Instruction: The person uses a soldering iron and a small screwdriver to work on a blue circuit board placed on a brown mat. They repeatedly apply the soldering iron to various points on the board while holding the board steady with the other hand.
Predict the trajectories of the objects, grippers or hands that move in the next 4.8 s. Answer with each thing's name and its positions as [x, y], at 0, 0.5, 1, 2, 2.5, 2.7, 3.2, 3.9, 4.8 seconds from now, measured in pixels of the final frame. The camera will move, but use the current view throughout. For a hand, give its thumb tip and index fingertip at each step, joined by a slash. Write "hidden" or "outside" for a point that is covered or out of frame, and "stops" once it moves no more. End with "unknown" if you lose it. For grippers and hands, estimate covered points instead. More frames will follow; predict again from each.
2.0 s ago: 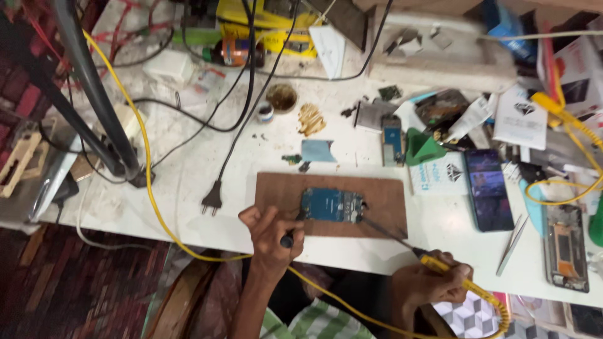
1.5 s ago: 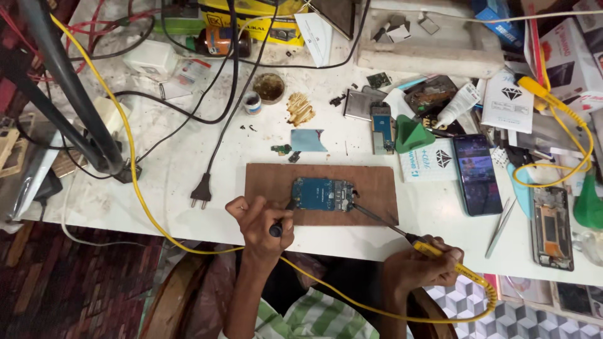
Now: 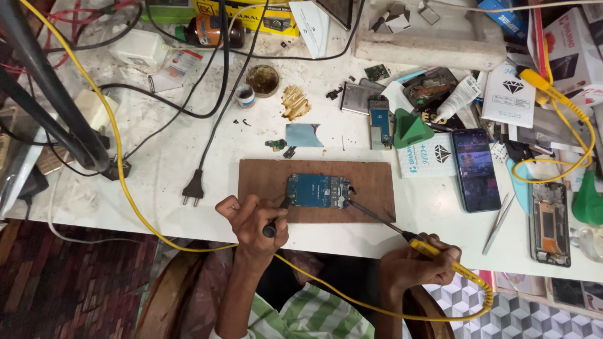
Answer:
yellow soldering iron: [418, 245] [423, 239] [419, 245] [391, 126] [360, 133] [357, 136] [365, 128] [359, 136] [352, 125]
small black screwdriver: [275, 221] [276, 217] [275, 217] [279, 226] [290, 225] [292, 227] [292, 224] stops
left hand: [286, 210]/[276, 218] [280, 213]/[277, 217] [279, 214]/[275, 217] [286, 214]/[277, 229] [297, 215]/[288, 224] stops
right hand: [458, 255]/[431, 250] [464, 256]/[431, 244] [460, 253]/[435, 248] [414, 127]/[402, 126] [378, 136]/[374, 139] [375, 140]/[371, 142] [379, 133]/[378, 137] [376, 139]/[374, 142] [369, 131]/[371, 129]

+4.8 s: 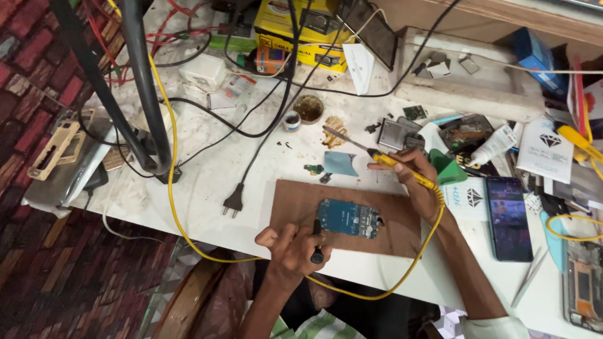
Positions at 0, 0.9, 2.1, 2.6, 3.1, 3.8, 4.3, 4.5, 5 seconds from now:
yellow soldering iron: [381, 158] [379, 163] [372, 163] [376, 163] [372, 164] [379, 165] [435, 167] [447, 259] [415, 290]
small black screwdriver: [318, 244] [314, 243] [315, 244] [315, 244] [315, 244] [315, 244] [313, 243] [308, 244] [299, 241]
left hand: [326, 239]/[313, 244] [324, 237]/[312, 241] [324, 238]/[312, 242] [327, 239]/[314, 242] [325, 238]/[312, 243] [325, 239]/[310, 245] [324, 236]/[312, 242] [320, 233]/[308, 238] [309, 232]/[305, 237]
right hand: [397, 165]/[399, 164] [395, 168]/[398, 173] [388, 169]/[391, 172] [392, 167]/[395, 170] [387, 169]/[390, 172] [393, 171]/[396, 174] [463, 192]/[444, 164] [466, 288]/[448, 267] [441, 300]/[426, 292]

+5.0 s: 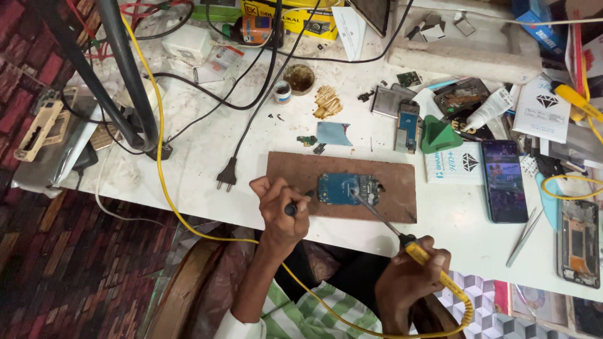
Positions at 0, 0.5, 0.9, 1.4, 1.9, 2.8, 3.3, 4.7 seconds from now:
yellow soldering iron: [414, 250] [424, 255] [448, 256] [456, 242] [424, 244] [404, 239] [381, 239] [420, 230]
small black screwdriver: [297, 204] [306, 205] [307, 203] [315, 212] [316, 209] [316, 208] [317, 208] [310, 210]
left hand: [307, 194]/[303, 201] [321, 193]/[311, 200] [321, 192]/[311, 200] [328, 203]/[316, 207] [329, 204]/[319, 206] [326, 200]/[318, 204] [333, 204]/[317, 206] [322, 206]/[315, 206]
right hand: [439, 258]/[424, 251] [457, 276]/[440, 262] [481, 270]/[463, 264] [485, 262]/[469, 253] [452, 258]/[446, 260] [418, 250]/[416, 253] [387, 249]/[393, 251] [413, 215]/[416, 224]

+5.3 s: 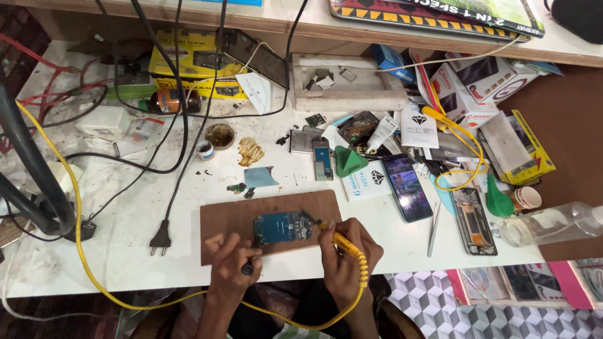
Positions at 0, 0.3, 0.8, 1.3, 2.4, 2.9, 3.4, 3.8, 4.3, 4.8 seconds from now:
yellow soldering iron: [335, 236] [322, 249] [308, 264] [313, 262] [351, 218] [295, 164] [296, 165] [294, 163] [314, 163] [372, 248]
small black screwdriver: [252, 258] [261, 261] [257, 257] [257, 263] [261, 266] [267, 263] [269, 262] [268, 259] [266, 260] [260, 263]
left hand: [263, 252]/[255, 252] [272, 256]/[261, 259] [272, 255]/[255, 257] [274, 263]/[256, 262] [283, 270]/[259, 263] [289, 271]/[264, 264] [290, 268]/[263, 267] [291, 267]/[264, 265] [286, 265]/[266, 259] [283, 271]/[260, 263]
right hand: [329, 225]/[332, 236] [322, 245]/[330, 260] [309, 270]/[315, 276] [314, 268]/[320, 273] [372, 231]/[355, 207] [304, 170]/[297, 153] [301, 173]/[297, 156] [300, 172]/[295, 158] [322, 177]/[318, 157] [380, 261]/[381, 243]

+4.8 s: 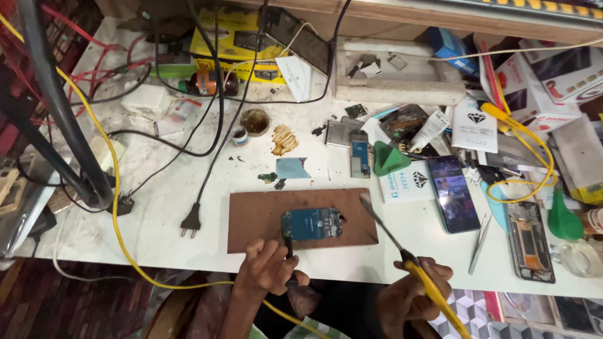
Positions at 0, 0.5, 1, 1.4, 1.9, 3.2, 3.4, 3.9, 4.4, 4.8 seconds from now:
yellow soldering iron: [414, 266] [393, 262] [381, 253] [356, 261] [342, 267] [365, 258] [372, 259] [403, 258] [380, 167] [331, 152]
left hand: [312, 274]/[290, 262] [299, 271]/[286, 261] [301, 279]/[291, 254] [305, 280]/[292, 256] [307, 279]/[286, 264] [302, 275]/[282, 260] [304, 274]/[283, 262] [305, 272]/[282, 263] [310, 288]/[288, 266] [316, 286]/[284, 272]
right hand: [421, 283]/[425, 262] [409, 271]/[406, 265] [395, 257]/[395, 256] [360, 266]/[352, 264] [340, 280]/[347, 263] [385, 257]/[381, 268] [388, 258]/[379, 276] [426, 262]/[415, 272] [386, 170]/[383, 162] [332, 157]/[334, 145]

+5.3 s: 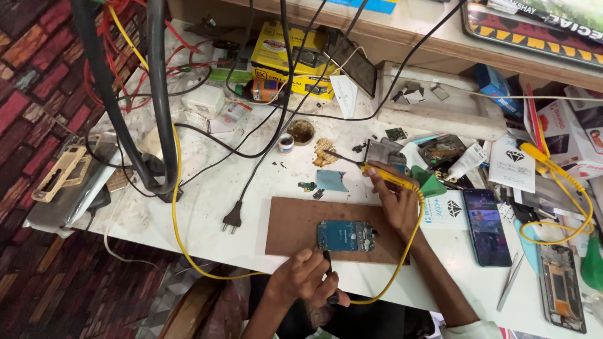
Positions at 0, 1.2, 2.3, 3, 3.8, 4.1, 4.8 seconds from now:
yellow soldering iron: [369, 169] [459, 287] [413, 277] [387, 285] [409, 275] [411, 271] [404, 195]
small black screwdriver: [330, 276] [321, 274] [325, 269] [324, 270] [309, 268] [307, 268] [320, 266]
left hand: [352, 300]/[325, 276] [341, 296]/[319, 271] [345, 296]/[321, 272] [344, 297]/[318, 274] [324, 278]/[311, 263] [317, 269]/[310, 261] [339, 275]/[318, 262]
right hand: [372, 173]/[369, 163] [484, 296]/[467, 292] [434, 280]/[428, 284] [394, 286]/[399, 287] [430, 276]/[417, 284] [428, 266]/[421, 275] [413, 200]/[410, 198]

